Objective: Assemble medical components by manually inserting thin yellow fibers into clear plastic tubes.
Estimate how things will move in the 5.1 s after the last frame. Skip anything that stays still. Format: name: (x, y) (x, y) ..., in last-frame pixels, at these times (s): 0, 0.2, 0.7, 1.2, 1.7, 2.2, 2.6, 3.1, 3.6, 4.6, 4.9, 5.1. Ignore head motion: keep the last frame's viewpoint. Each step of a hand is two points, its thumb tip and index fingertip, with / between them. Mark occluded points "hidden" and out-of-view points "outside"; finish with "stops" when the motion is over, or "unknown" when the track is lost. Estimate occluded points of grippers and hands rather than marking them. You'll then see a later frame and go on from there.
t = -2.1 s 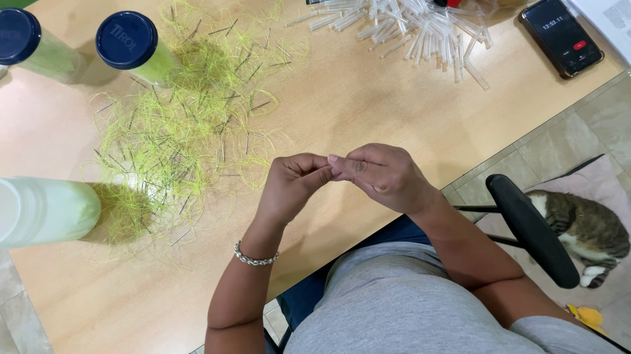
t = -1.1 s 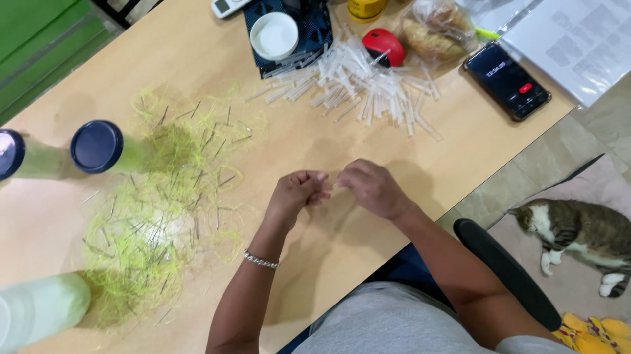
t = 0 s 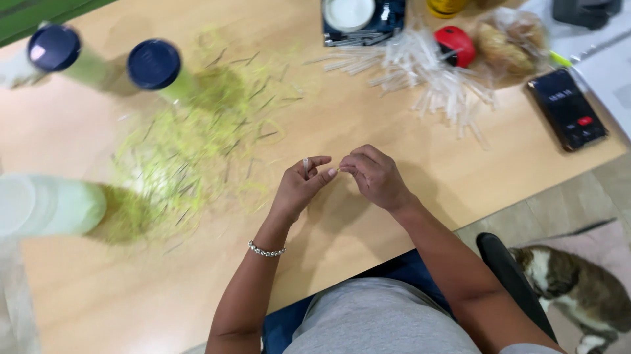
thin yellow fiber with metal tips: (339, 169) (316, 175) (290, 181) (281, 182) (282, 188) (279, 191) (279, 197) (280, 190) (280, 189) (279, 195) (281, 192) (280, 185)
clear plastic tube: (306, 166) (284, 177) (265, 181) (246, 190) (273, 193) (274, 195) (272, 201) (277, 193) (277, 193) (274, 197) (275, 195) (271, 192)
left hand: (334, 174)/(328, 162) (315, 175)/(315, 174) (289, 181)/(289, 182) (249, 192)/(261, 180) (276, 195)/(279, 193) (278, 196)/(281, 193) (279, 197)/(280, 197) (276, 197)/(281, 192) (279, 192)/(279, 185) (274, 194)/(275, 192) (275, 194)/(274, 193) (268, 193)/(267, 192)
right hand: (343, 165)/(341, 164) (318, 171)/(318, 172) (290, 181)/(292, 179) (283, 177)/(282, 176) (282, 182)/(282, 183) (282, 185)/(281, 185) (276, 195)/(278, 192) (279, 186)/(285, 185) (281, 185)/(286, 183) (278, 192)/(274, 189) (279, 196)/(273, 186) (286, 185)/(279, 173)

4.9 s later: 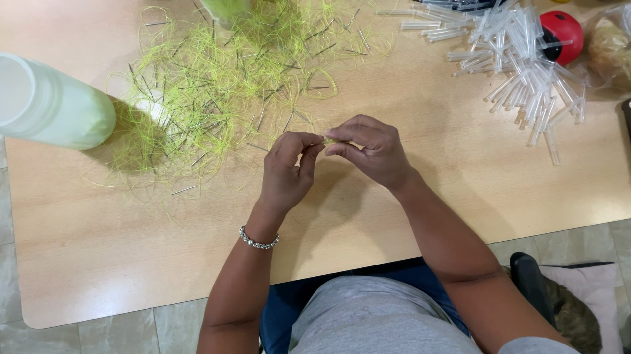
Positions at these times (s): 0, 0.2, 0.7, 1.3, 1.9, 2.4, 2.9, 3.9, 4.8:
left hand: (318, 143)/(320, 141) (313, 139)/(314, 137) (319, 142)/(321, 142) (321, 143)/(324, 136) (322, 145)/(322, 140) (322, 150)/(323, 145) (321, 154)/(321, 149) (327, 154)/(329, 149) (323, 148)/(323, 127)
right hand: (326, 145)/(324, 132) (336, 136)/(333, 120) (330, 141)/(327, 133) (332, 138)/(331, 135) (325, 143)/(330, 144) (327, 145)/(324, 147) (329, 152)/(323, 145) (327, 151)/(329, 151) (330, 142)/(334, 139)

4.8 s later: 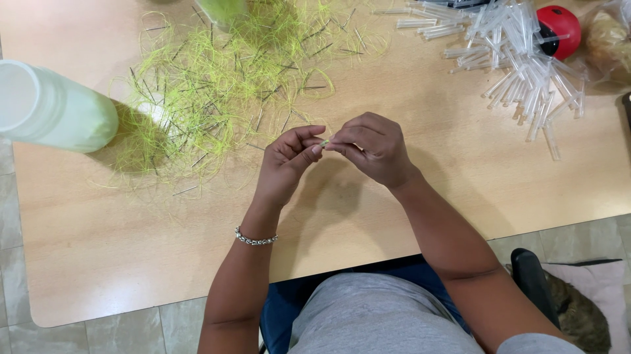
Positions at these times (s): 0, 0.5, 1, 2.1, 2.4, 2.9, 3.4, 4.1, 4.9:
tangled pile of yellow fibers: (219, 85) (219, 85) (219, 85) (214, 89) (225, 103) (246, 111) stops
thin yellow fiber with metal tips: hidden hidden hidden hidden hidden (326, 126) (301, 154) (313, 144) (317, 138)
left hand: (321, 148)/(321, 127) (320, 143)/(318, 127) (17, 124)/(8, 95) (250, 112)/(235, 87) (273, 125)/(275, 121) (308, 174)/(304, 143) (293, 148)/(290, 144) (283, 153)/(282, 134) (267, 139)/(268, 125)
right hand: (328, 142)/(331, 139) (323, 143)/(325, 141) (321, 136)/(316, 133) (295, 170)/(295, 158) (301, 154)/(299, 134) (334, 120)/(333, 118) (306, 163)/(309, 155) (316, 149)/(326, 151) (318, 134)/(336, 130)

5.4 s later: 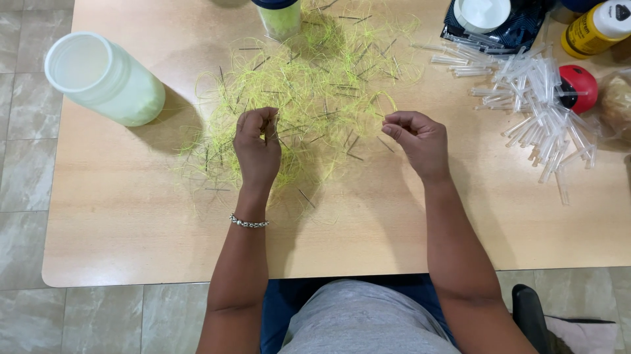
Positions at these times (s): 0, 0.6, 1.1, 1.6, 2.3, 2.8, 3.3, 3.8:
tangled pile of yellow fibers: (284, 108) (301, 100) stops
thin yellow fiber with metal tips: (381, 129) (349, 147) (404, 132) (426, 136) (389, 148) (379, 132) (214, 103) (397, 162)
left hand: (269, 122)/(273, 110) (351, 149)/(336, 117) (312, 110)/(310, 121) (300, 130)/(288, 105) (369, 152)/(377, 156) (215, 106)/(224, 107) (171, 112)/(174, 108) (389, 162)/(392, 165)
right hand: (381, 126)/(388, 121) (352, 139)/(346, 142) (467, 100)/(441, 119) (473, 108)/(451, 100) (404, 151)/(395, 151) (524, 139)/(513, 142) outside (602, 177)/outside

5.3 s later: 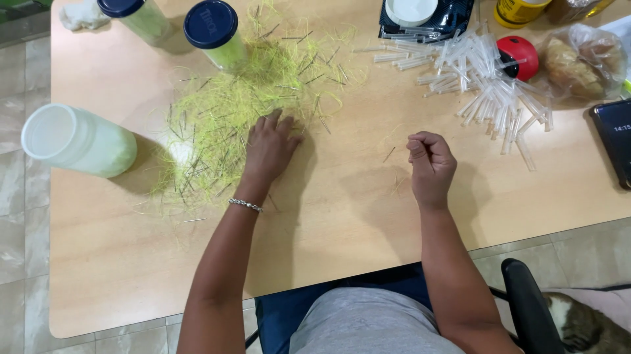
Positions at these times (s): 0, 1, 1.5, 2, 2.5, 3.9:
thin yellow fiber with metal tips: (397, 149) (313, 140) (312, 133) (308, 140) (302, 146) (306, 147)
left hand: (300, 139)/(291, 120) (301, 152)/(307, 143) (295, 148)/(303, 140) (290, 153)/(297, 146) (289, 153)/(292, 141) (306, 157)/(309, 144)
right hand: (415, 140)/(412, 140) (318, 135)/(316, 134) (319, 124)/(316, 124) (316, 129)/(313, 128) (307, 143)/(304, 144) (309, 138)/(307, 142)

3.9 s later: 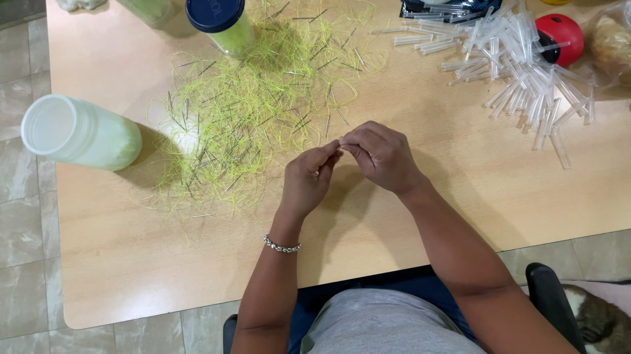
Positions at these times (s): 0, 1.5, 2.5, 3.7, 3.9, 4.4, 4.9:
thin yellow fiber with metal tips: (339, 148) (327, 147) (306, 134) (341, 147) (332, 150) (326, 148) (328, 126)
left hand: (337, 157)/(341, 144) (322, 149)/(316, 128) (314, 147)/(305, 121) (340, 175)/(340, 146) (336, 166)/(328, 136) (327, 152)/(317, 127) (314, 142)/(318, 125)
right hand: (345, 139)/(343, 144) (339, 152)/(336, 154) (506, 71)/(527, 48) (345, 139)/(344, 138) (341, 144)/(337, 143) (340, 152)/(338, 158) (450, 110)/(458, 112)

